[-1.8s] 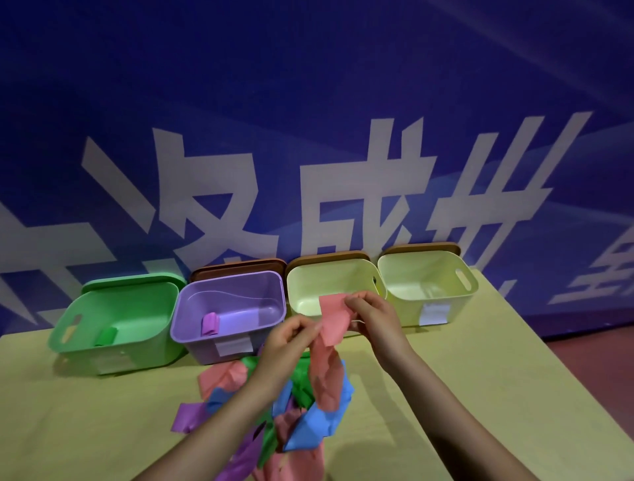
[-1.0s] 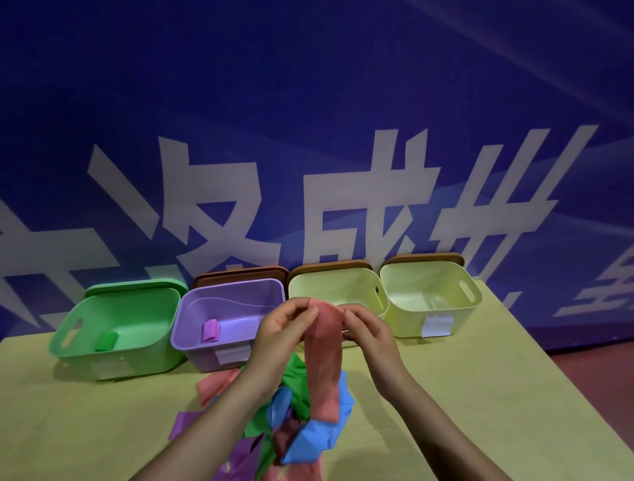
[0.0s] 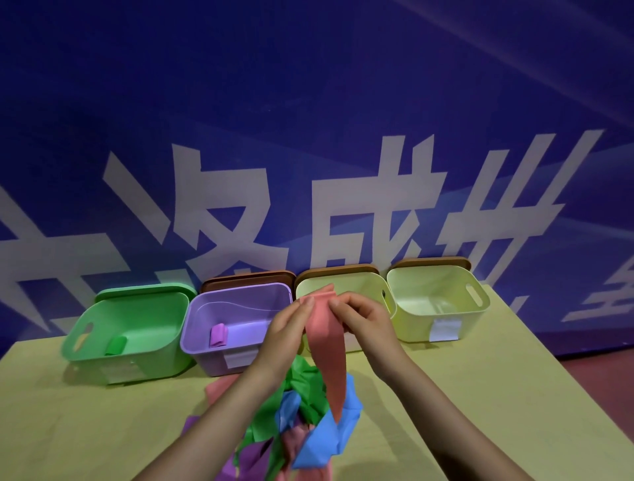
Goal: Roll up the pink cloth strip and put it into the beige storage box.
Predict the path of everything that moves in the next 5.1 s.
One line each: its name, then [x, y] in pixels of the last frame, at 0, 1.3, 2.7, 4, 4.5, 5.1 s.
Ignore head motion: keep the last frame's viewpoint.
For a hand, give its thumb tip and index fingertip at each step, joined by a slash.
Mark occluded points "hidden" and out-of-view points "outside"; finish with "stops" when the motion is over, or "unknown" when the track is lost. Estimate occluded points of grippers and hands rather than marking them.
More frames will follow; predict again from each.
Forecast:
pink cloth strip: [327, 342] [283, 332] [330, 372] [327, 359] [332, 375] [329, 368]
left hand: [313, 298]/[332, 289] [215, 258]/[229, 259] [325, 323]/[340, 327] [333, 322]/[334, 337] [326, 321]/[344, 332] [319, 320]/[334, 329]
right hand: [329, 301]/[329, 316] [331, 384]/[335, 396] [343, 315]/[336, 310] [335, 330]/[338, 336] [338, 327]/[341, 332] [339, 329]/[330, 324]

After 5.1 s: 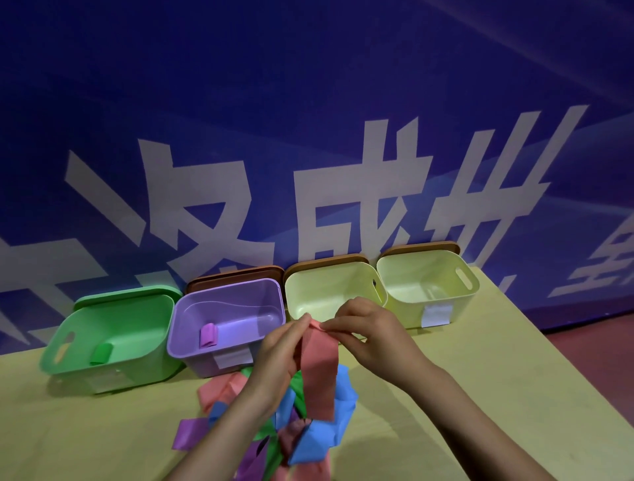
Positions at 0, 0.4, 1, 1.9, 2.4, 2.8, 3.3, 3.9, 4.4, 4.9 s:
pink cloth strip: [319, 367] [328, 362] [330, 368] [326, 360] [323, 365] [328, 361] [322, 362] [334, 367] [316, 367] [333, 372]
left hand: [307, 318]/[323, 326] [315, 320]/[332, 325] [330, 322]/[332, 335] [319, 327]/[331, 331] [322, 322]/[321, 336] [324, 328]/[337, 330] [316, 316]/[326, 322] [326, 325]/[339, 330] [325, 311]/[328, 320] [333, 322]/[351, 329]
right hand: [328, 326]/[318, 321] [334, 324]/[328, 320] [332, 328]/[334, 332] [334, 326]/[330, 312] [326, 332]/[323, 339] [333, 323]/[330, 323] [331, 323]/[319, 313] [340, 331]/[334, 327] [335, 315]/[332, 314] [343, 320]/[338, 321]

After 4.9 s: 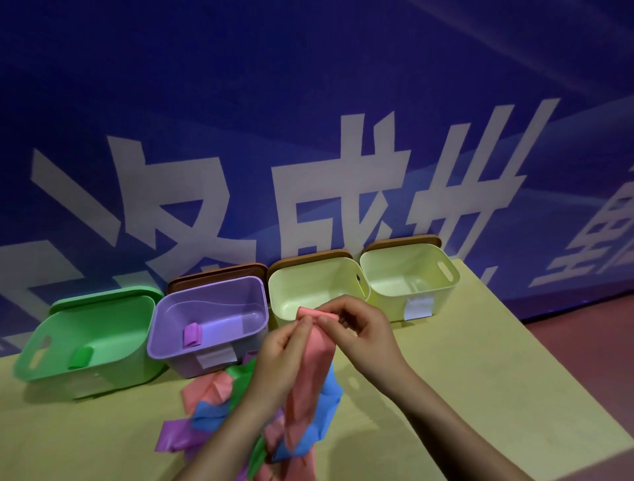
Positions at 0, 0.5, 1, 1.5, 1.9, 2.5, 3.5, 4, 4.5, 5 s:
pink cloth strip: [309, 367] [321, 376] [339, 364] [303, 386] [288, 389] [295, 350] [289, 335] [293, 330] [279, 339] [287, 341]
left hand: [309, 318]/[327, 324] [314, 322]/[334, 328] [329, 336]/[353, 336] [285, 335]/[307, 340] [281, 345]/[296, 344] [289, 319]/[303, 316] [298, 342]/[301, 338] [284, 315]/[297, 312] [277, 303]/[289, 306] [281, 309]/[292, 318]
right hand: [318, 315]/[313, 316] [334, 327]/[319, 318] [340, 335]/[338, 339] [302, 340]/[294, 340] [286, 341]/[275, 323] [297, 316]/[285, 303] [305, 302]/[297, 294] [305, 305]/[293, 299] [301, 314]/[280, 308] [291, 316]/[288, 318]

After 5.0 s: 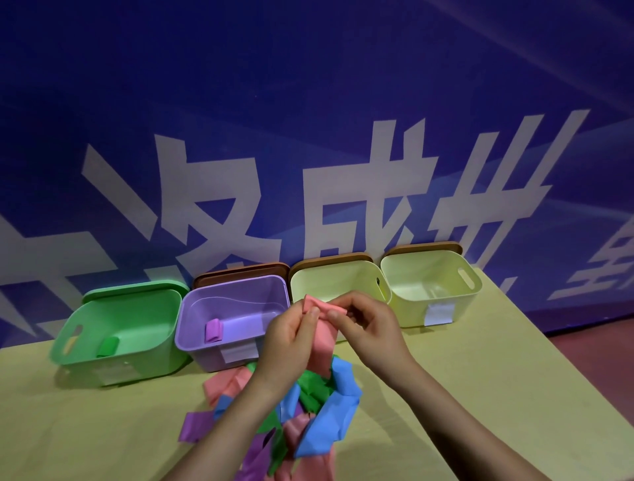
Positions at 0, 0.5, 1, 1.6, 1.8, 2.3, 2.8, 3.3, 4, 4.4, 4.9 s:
pink cloth strip: [322, 335] [318, 344] [356, 363] [342, 352] [334, 344] [334, 336] [345, 348] [345, 348] [349, 345] [338, 336] [326, 328]
left hand: [316, 305]/[326, 314] [304, 311]/[327, 316] [348, 339]/[360, 333] [343, 336]/[347, 339] [331, 326]/[338, 328] [332, 315]/[339, 319] [339, 330]/[349, 335] [341, 337]/[350, 333] [342, 332]/[356, 329] [331, 328]/[340, 324] [320, 333]/[334, 326]
right hand: [327, 312]/[324, 314] [331, 315]/[316, 304] [358, 335]/[350, 324] [348, 327]/[339, 318] [347, 321]/[338, 309] [352, 323]/[335, 307] [353, 328]/[336, 313] [358, 338]/[346, 318] [360, 333]/[353, 316] [349, 326]/[339, 316] [341, 335]/[326, 319]

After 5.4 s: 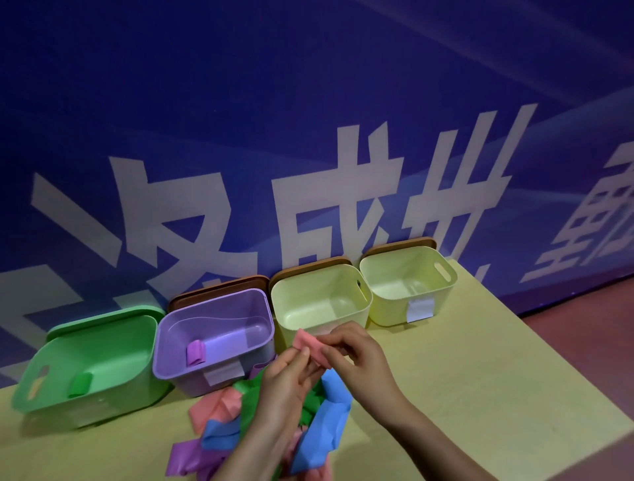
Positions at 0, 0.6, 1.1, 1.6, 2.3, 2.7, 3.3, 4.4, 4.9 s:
pink cloth strip: [312, 347] [304, 336] [304, 339] [295, 304] [287, 326] stops
left hand: [307, 350]/[319, 342] [301, 343]/[304, 324] [300, 341]/[303, 326] [268, 302]/[271, 297] [268, 307]/[270, 296] stops
right hand: [321, 348]/[312, 341] [306, 345]/[309, 343] [304, 338]/[302, 333] [299, 304]/[295, 305] [285, 318]/[289, 321] [289, 319]/[291, 323] [291, 317]/[295, 321] [282, 318]/[288, 327] [289, 320]/[291, 322]

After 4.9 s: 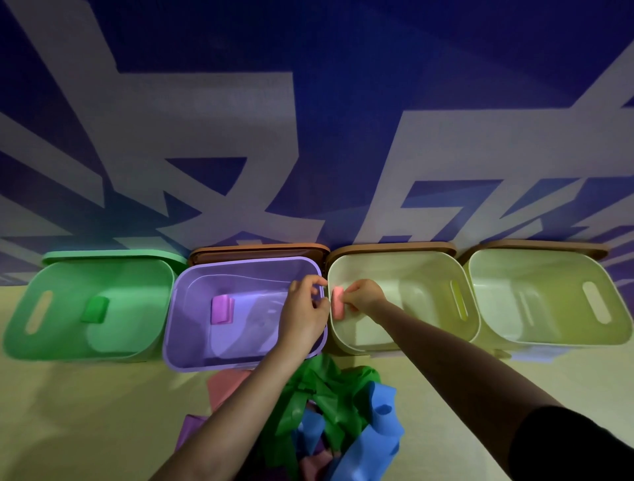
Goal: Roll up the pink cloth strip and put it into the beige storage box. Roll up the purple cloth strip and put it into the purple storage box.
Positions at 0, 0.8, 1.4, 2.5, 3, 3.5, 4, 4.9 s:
left hand: [323, 297]/[325, 281] [321, 296]/[325, 281] [317, 303]/[324, 287] outside/[275, 480] [263, 449]/[268, 466] [277, 415]/[294, 424] [368, 450]/[398, 451] [311, 376]/[320, 371]
right hand: [341, 296]/[345, 301] [344, 295]/[351, 303] [361, 290]/[362, 297] outside [289, 464]/outside [333, 397]/[317, 442] outside [453, 409]/[459, 409]

